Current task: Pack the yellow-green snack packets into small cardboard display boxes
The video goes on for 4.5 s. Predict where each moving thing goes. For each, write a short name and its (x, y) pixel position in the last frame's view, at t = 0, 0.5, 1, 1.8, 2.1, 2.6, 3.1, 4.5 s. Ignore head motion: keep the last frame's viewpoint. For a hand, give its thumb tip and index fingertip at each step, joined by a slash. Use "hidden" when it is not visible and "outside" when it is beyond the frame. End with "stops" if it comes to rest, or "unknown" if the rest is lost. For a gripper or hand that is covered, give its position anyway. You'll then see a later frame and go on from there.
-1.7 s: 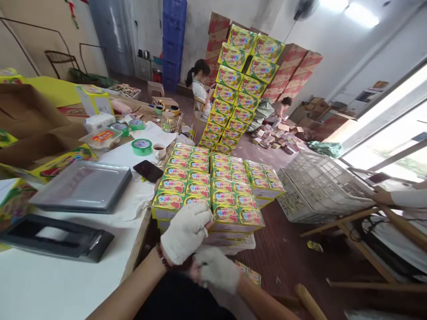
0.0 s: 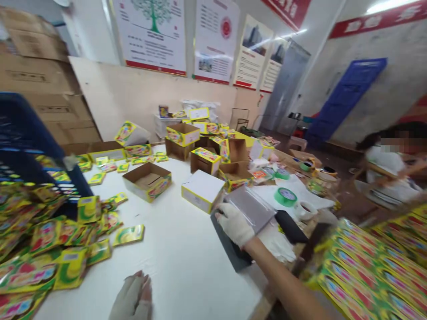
yellow cardboard display box: (202, 191) (195, 206) (173, 269) outside stops
bunch of yellow-green snack packets: hidden hidden hidden hidden hidden (81, 314) outside (46, 317)
left hand: (147, 285)/(151, 276) (131, 282)/(122, 265) (102, 315)/(108, 296) (74, 311)/(65, 282) outside outside/(60, 312) outside outside
right hand: (219, 213)/(215, 207) (174, 275)/(173, 255) (177, 236)/(180, 221) unknown

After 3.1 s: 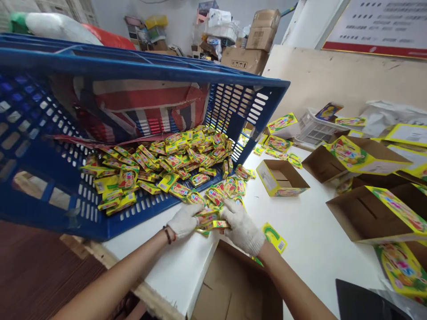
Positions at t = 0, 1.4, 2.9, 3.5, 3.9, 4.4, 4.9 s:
yellow cardboard display box: (239, 286) (239, 286) (239, 286) (242, 309) (241, 317) (244, 315) (244, 315)
bunch of yellow-green snack packets: (212, 220) (215, 206) (216, 259) outside (223, 295) (222, 288) (222, 286)
left hand: (204, 217)/(206, 214) (201, 205)/(204, 205) (181, 227)/(192, 220) (204, 266)/(211, 255) (203, 266)/(211, 256) (222, 309)/(222, 295) outside
right hand: (221, 228)/(220, 221) (218, 206)/(209, 204) (230, 286)/(221, 230) outside (240, 276)/(245, 279) (244, 270)/(238, 263) (235, 268)/(226, 259)

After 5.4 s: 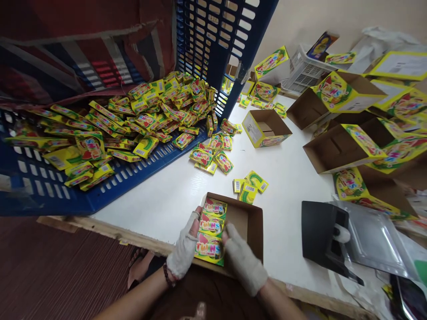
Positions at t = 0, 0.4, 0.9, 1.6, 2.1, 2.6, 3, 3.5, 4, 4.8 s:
yellow-green snack packet: (248, 193) (248, 193) (254, 188) (209, 221) (215, 226) (215, 226) (215, 226) hidden hidden hidden
yellow-green snack packet: hidden (203, 156) (200, 152) (195, 162) (239, 205) (231, 207) (226, 206) (216, 209) (214, 205) (214, 205)
small stack of yellow-green snack packets: hidden hidden hidden hidden hidden hidden hidden hidden (222, 163) (245, 170)
left hand: (195, 217)/(198, 204) (214, 240)/(217, 225) (199, 166)/(206, 158) (190, 160)/(193, 161) (223, 209)/(233, 204) (224, 201)/(219, 195) (221, 198)/(220, 195) (221, 236)/(219, 213) (208, 174)/(211, 169) unknown
right hand: (224, 232)/(219, 225) (247, 212)/(242, 204) (254, 189)/(254, 184) (220, 233)/(206, 227) (253, 191)/(232, 197) (238, 214)/(236, 204) (238, 211)/(233, 197) (227, 216)/(218, 210) (238, 188)/(231, 175) (243, 179)/(243, 158)

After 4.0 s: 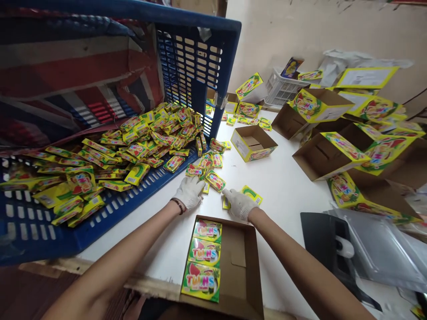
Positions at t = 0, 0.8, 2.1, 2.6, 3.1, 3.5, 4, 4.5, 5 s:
small stack of yellow-green snack packets: (212, 183) (232, 191) (244, 281) (238, 285) (233, 289) (238, 285) stops
yellow-green snack packet: (252, 195) (252, 195) (252, 195) (252, 195) (252, 195) (247, 192) (244, 226) (242, 239) (240, 257)
yellow-green snack packet: hidden hidden (220, 180) (220, 180) (220, 180) (220, 181) (209, 182) (217, 204) (244, 221)
right hand: (232, 207)/(224, 193) (234, 199)/(230, 178) (249, 279)/(237, 270) unknown

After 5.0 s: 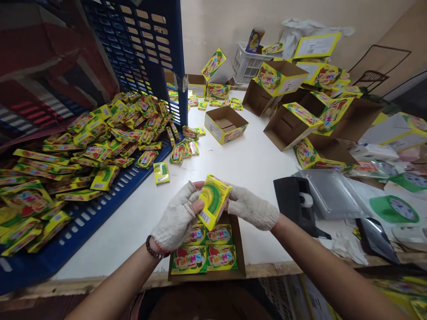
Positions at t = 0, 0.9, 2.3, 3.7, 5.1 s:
yellow-green snack packet: (213, 201) (213, 215) hidden hidden hidden
yellow-green snack packet: (161, 172) (161, 172) (161, 172) (185, 196) (219, 231)
left hand: (206, 199)/(204, 186) (207, 240)/(202, 223) (235, 259)/(228, 225) (179, 189)/(180, 188) (221, 242)/(226, 225)
right hand: (217, 201)/(208, 191) (227, 228)/(218, 216) (231, 208)/(227, 213) unknown

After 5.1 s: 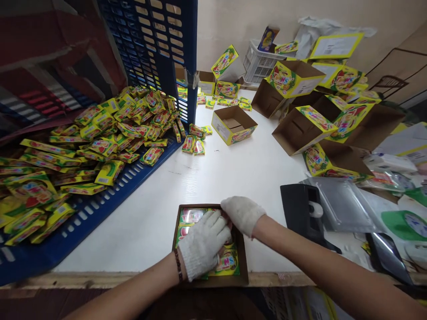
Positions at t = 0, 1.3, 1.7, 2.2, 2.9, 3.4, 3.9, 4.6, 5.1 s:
yellow-green snack packet: (222, 236) (222, 212) (222, 212) hidden hidden hidden hidden hidden hidden
yellow-green snack packet: (189, 144) (194, 151) (189, 181) (198, 262) (192, 266) stops
yellow-green snack packet: (199, 148) (201, 162) (207, 168) (225, 259) (219, 262) (223, 264) (226, 266) stops
yellow-green snack packet: (152, 156) (152, 156) (152, 156) (152, 156) (152, 156) (174, 168) (178, 176) (198, 211) (206, 213)
yellow-green snack packet: hidden (194, 140) (194, 140) (194, 140) (194, 140) (190, 141) (208, 169) (221, 239) (226, 242)
left hand: (224, 247)/(229, 230) (192, 158)/(191, 152) (189, 189)/(188, 175) (195, 237)/(200, 236) (195, 209)/(191, 213) (164, 174)/(169, 163) (180, 183)/(176, 172) (200, 222)/(185, 192) (172, 199)/(167, 184)
right hand: (234, 216)/(229, 214) (201, 160)/(197, 160) (215, 176)/(211, 168) (242, 265)/(232, 250) (218, 263)/(217, 257) (191, 151)/(195, 144) (214, 176)/(211, 169) (224, 240)/(222, 241) (213, 213)/(205, 207)

